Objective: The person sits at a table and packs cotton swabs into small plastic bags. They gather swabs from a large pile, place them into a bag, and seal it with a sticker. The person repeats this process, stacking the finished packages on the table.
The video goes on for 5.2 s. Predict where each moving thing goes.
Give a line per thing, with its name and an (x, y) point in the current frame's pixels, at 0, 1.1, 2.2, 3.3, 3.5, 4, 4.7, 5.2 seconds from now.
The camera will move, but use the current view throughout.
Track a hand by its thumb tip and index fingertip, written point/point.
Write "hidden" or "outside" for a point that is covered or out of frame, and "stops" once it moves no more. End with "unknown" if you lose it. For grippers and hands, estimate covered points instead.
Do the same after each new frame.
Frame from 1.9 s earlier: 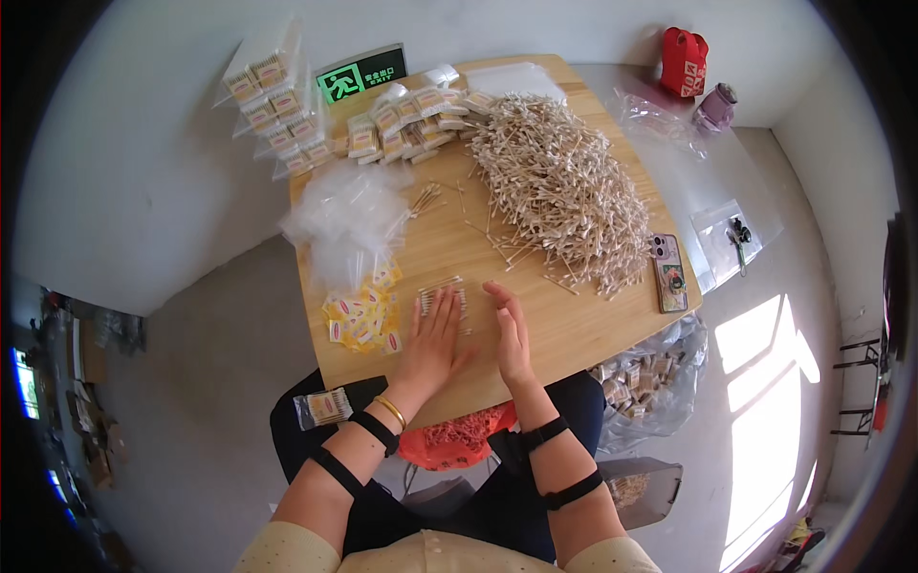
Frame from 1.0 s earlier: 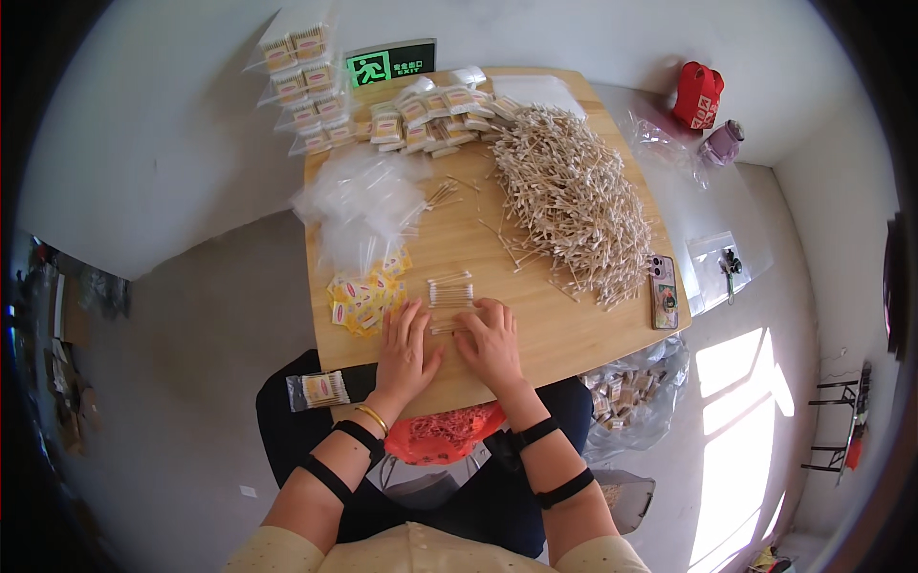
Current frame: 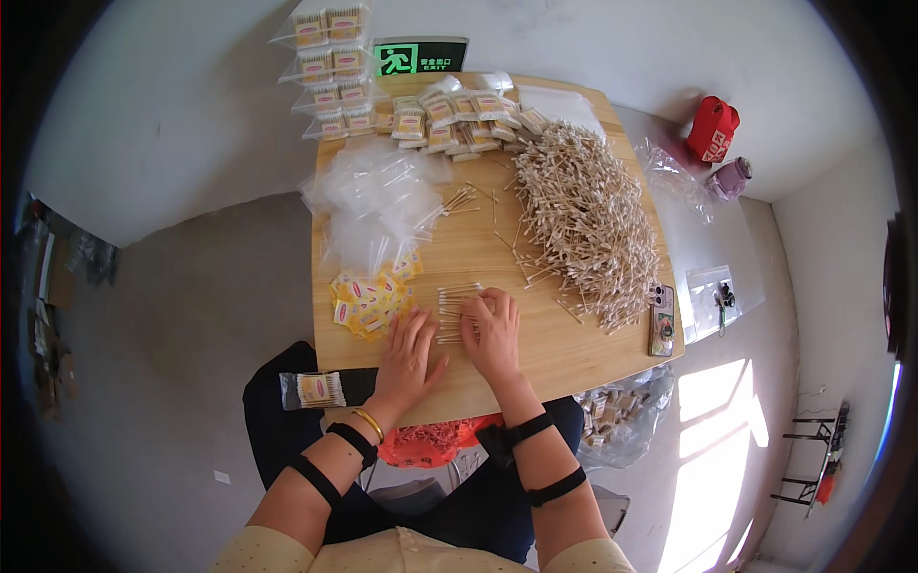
small bunch of cotton swabs: (456, 312) (454, 328) (449, 332) (360, 381) (354, 383) (352, 383) hidden hidden
small clear labeled bag of cotton swabs: (314, 390) (314, 390) (314, 390) (331, 382) stops
left hand: (445, 357)/(436, 324) (446, 360)/(432, 323) (463, 362)/(428, 308) (304, 351)/(322, 367) (303, 351)/(321, 367) (294, 355)/(305, 378) (300, 359)/(314, 381) (307, 360)/(315, 374)
right hand: (466, 320)/(464, 308) (473, 317)/(463, 307) (443, 354)/(462, 306) (364, 399)/(368, 358) (347, 404)/(353, 360) (353, 410)/(370, 360) (338, 411)/(353, 360) (333, 413)/(354, 358)

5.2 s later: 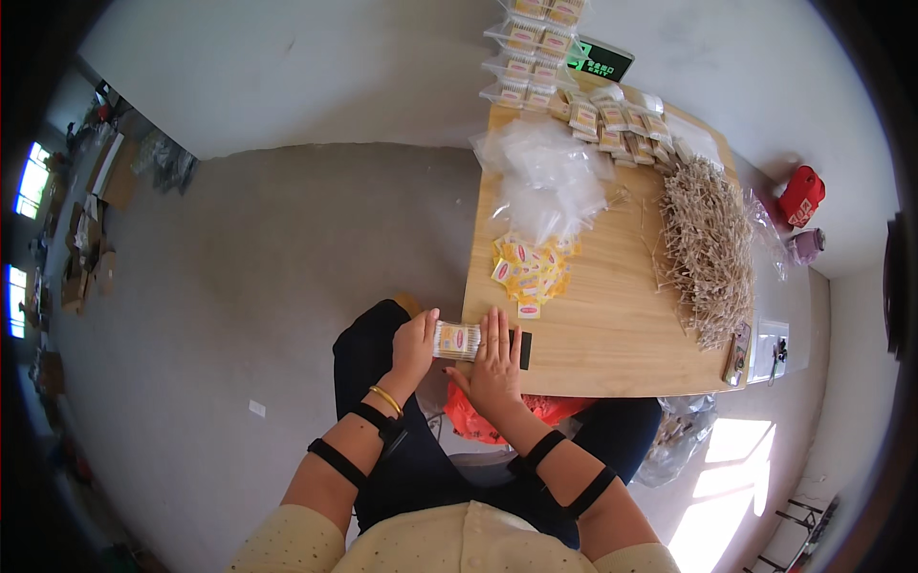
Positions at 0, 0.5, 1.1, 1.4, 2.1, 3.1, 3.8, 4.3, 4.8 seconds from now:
small clear labeled bag of cotton swabs: (455, 340) (457, 337) (444, 334) (439, 333) (430, 332) (519, 353) (571, 416) (547, 395) (523, 351)
left hand: (436, 309)/(433, 326) (444, 328)/(444, 325) (459, 330)/(453, 326) (457, 330)/(450, 323) (452, 330)/(442, 321) (451, 367)/(451, 319) (573, 424)/(574, 403) (542, 381)/(541, 376) (516, 339)/(506, 343)
right hand: (447, 368)/(488, 318) (488, 353)/(488, 324) (467, 355)/(469, 322) (478, 359)/(471, 336) (471, 341)/(458, 326) (547, 377)/(554, 371) (589, 416)/(589, 406) (566, 382)/(564, 376) (537, 343)/(542, 343)

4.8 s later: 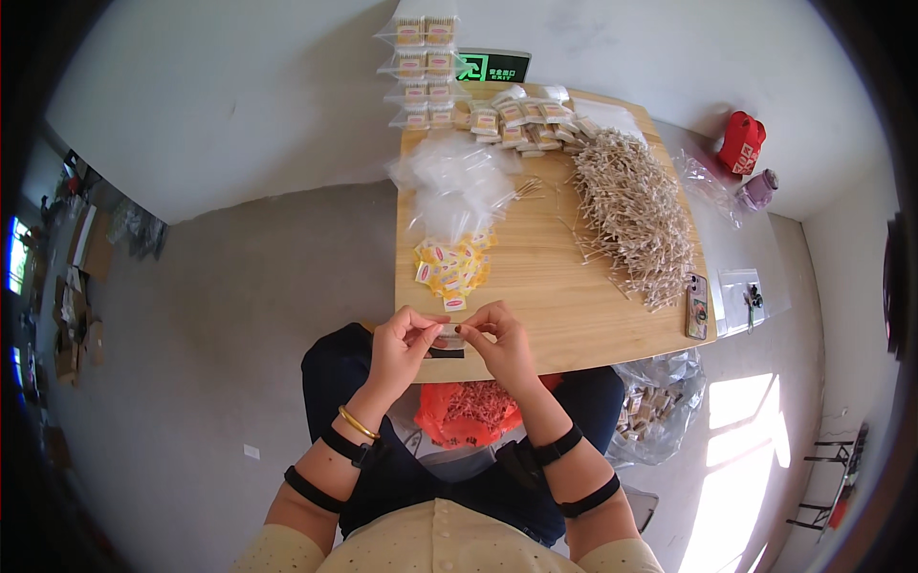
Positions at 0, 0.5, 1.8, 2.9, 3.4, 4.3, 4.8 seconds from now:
small clear labeled bag of cotton swabs: (448, 338) (444, 351) (465, 406) (469, 408) (456, 454) (485, 480) (488, 470)
left hand: (438, 328)/(430, 333) (433, 345)/(422, 349) (445, 411)/(452, 393) (448, 430)/(445, 410) (457, 458)/(460, 432) (468, 488)/(462, 469) (473, 483)/(467, 463)
right hand: (460, 329)/(467, 329) (452, 350)/(467, 349) (471, 419)/(469, 395) (497, 423)/(497, 401) (476, 462)/(469, 434) (486, 485)/(483, 463) (491, 480)/(490, 450)

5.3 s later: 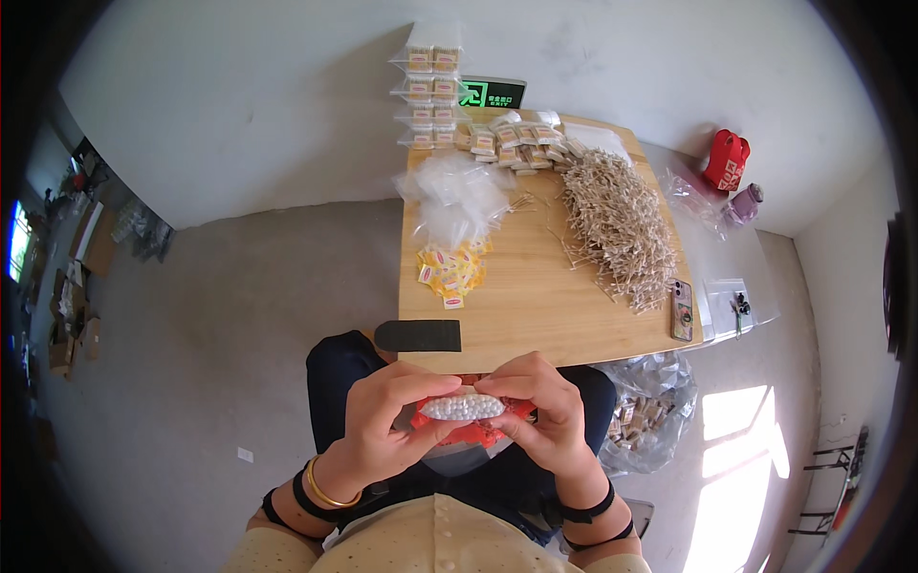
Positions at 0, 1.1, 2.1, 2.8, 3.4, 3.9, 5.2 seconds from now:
small clear labeled bag of cotton swabs: (463, 407) (442, 363) (428, 361) (441, 339) (500, 308) (505, 316) (494, 444)
left hand: (466, 420)/(456, 383) (443, 355)/(440, 345) (437, 352)/(426, 341) (408, 334)/(419, 337) (398, 354)/(407, 357) (419, 352)/(428, 356) (480, 443)/(502, 417)
right hand: (485, 420)/(483, 385) (477, 332)/(480, 354) (469, 344)/(466, 376) (461, 318)/(468, 335) (501, 306)/(512, 318) (511, 302)/(520, 315) (500, 464)/(510, 422)

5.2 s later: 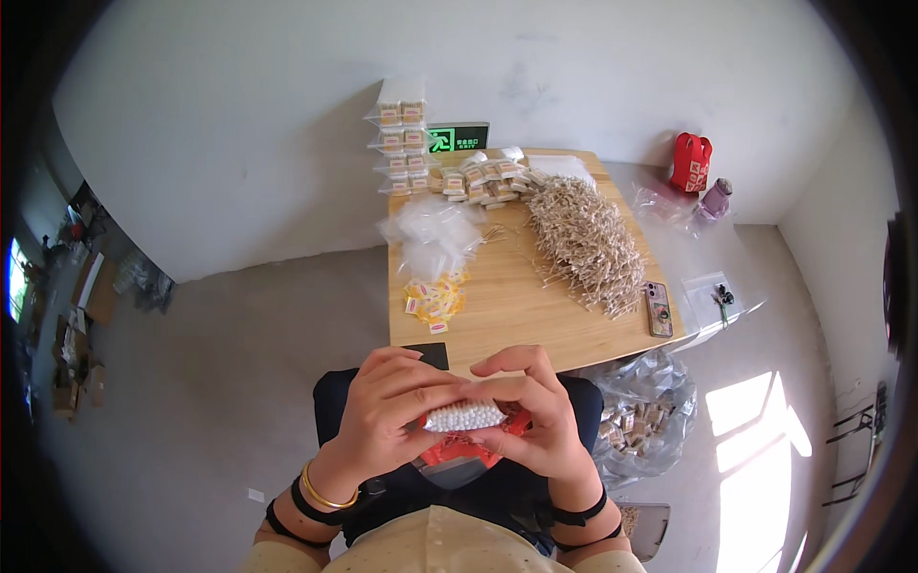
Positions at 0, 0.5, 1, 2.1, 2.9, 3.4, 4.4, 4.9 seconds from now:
small clear labeled bag of cotton swabs: (463, 415) (471, 433) (472, 438) (453, 439) (447, 416) (434, 410) (420, 406) (433, 433)
left hand: (455, 421)/(467, 390) (457, 441)/(463, 419) (458, 447)/(461, 431) (448, 457)/(418, 416) (456, 437)/(438, 382) (442, 415)/(430, 380) (430, 422)/(384, 365) (439, 444)/(400, 382)
right hand: (472, 434)/(471, 390) (482, 448)/(475, 416) (488, 450)/(478, 414) (465, 453)/(470, 423) (468, 431)/(465, 399) (469, 421)/(461, 400) (451, 428)/(447, 389) (467, 442)/(449, 413)

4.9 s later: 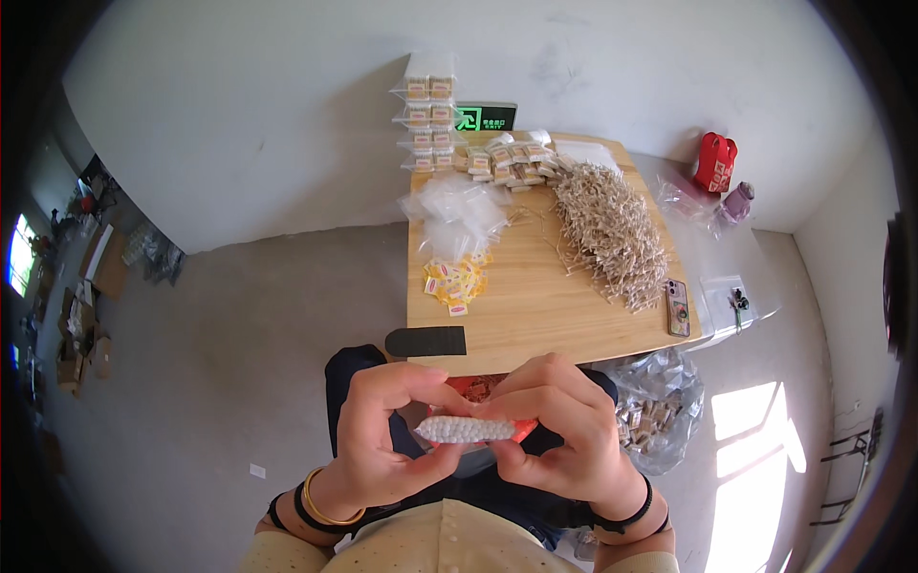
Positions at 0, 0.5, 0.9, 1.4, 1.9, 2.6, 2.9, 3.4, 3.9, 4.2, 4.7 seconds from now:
small clear labeled bag of cotton swabs: (465, 428) (464, 420) (471, 428) (476, 411) (487, 419) (476, 426) (465, 415) (450, 364) (432, 372) (435, 375) (435, 361)
left hand: (467, 439)/(433, 373) (455, 431)/(424, 377) (466, 438)/(424, 368) (472, 428)/(435, 354) (475, 434)/(465, 391) (464, 445)/(446, 410) (478, 431)/(466, 379) (436, 357)/(430, 335) (435, 354)/(434, 356) (438, 357)/(434, 357) (428, 365)/(422, 348)
right hand: (497, 438)/(485, 409) (489, 445)/(484, 395) (491, 441)/(488, 407) (493, 440)/(490, 399) (505, 441)/(500, 399) (496, 443)/(495, 404) (492, 429)/(488, 396) (493, 346)/(489, 363) (471, 334)/(475, 358) (465, 336)/(472, 362) (457, 375)/(457, 346)

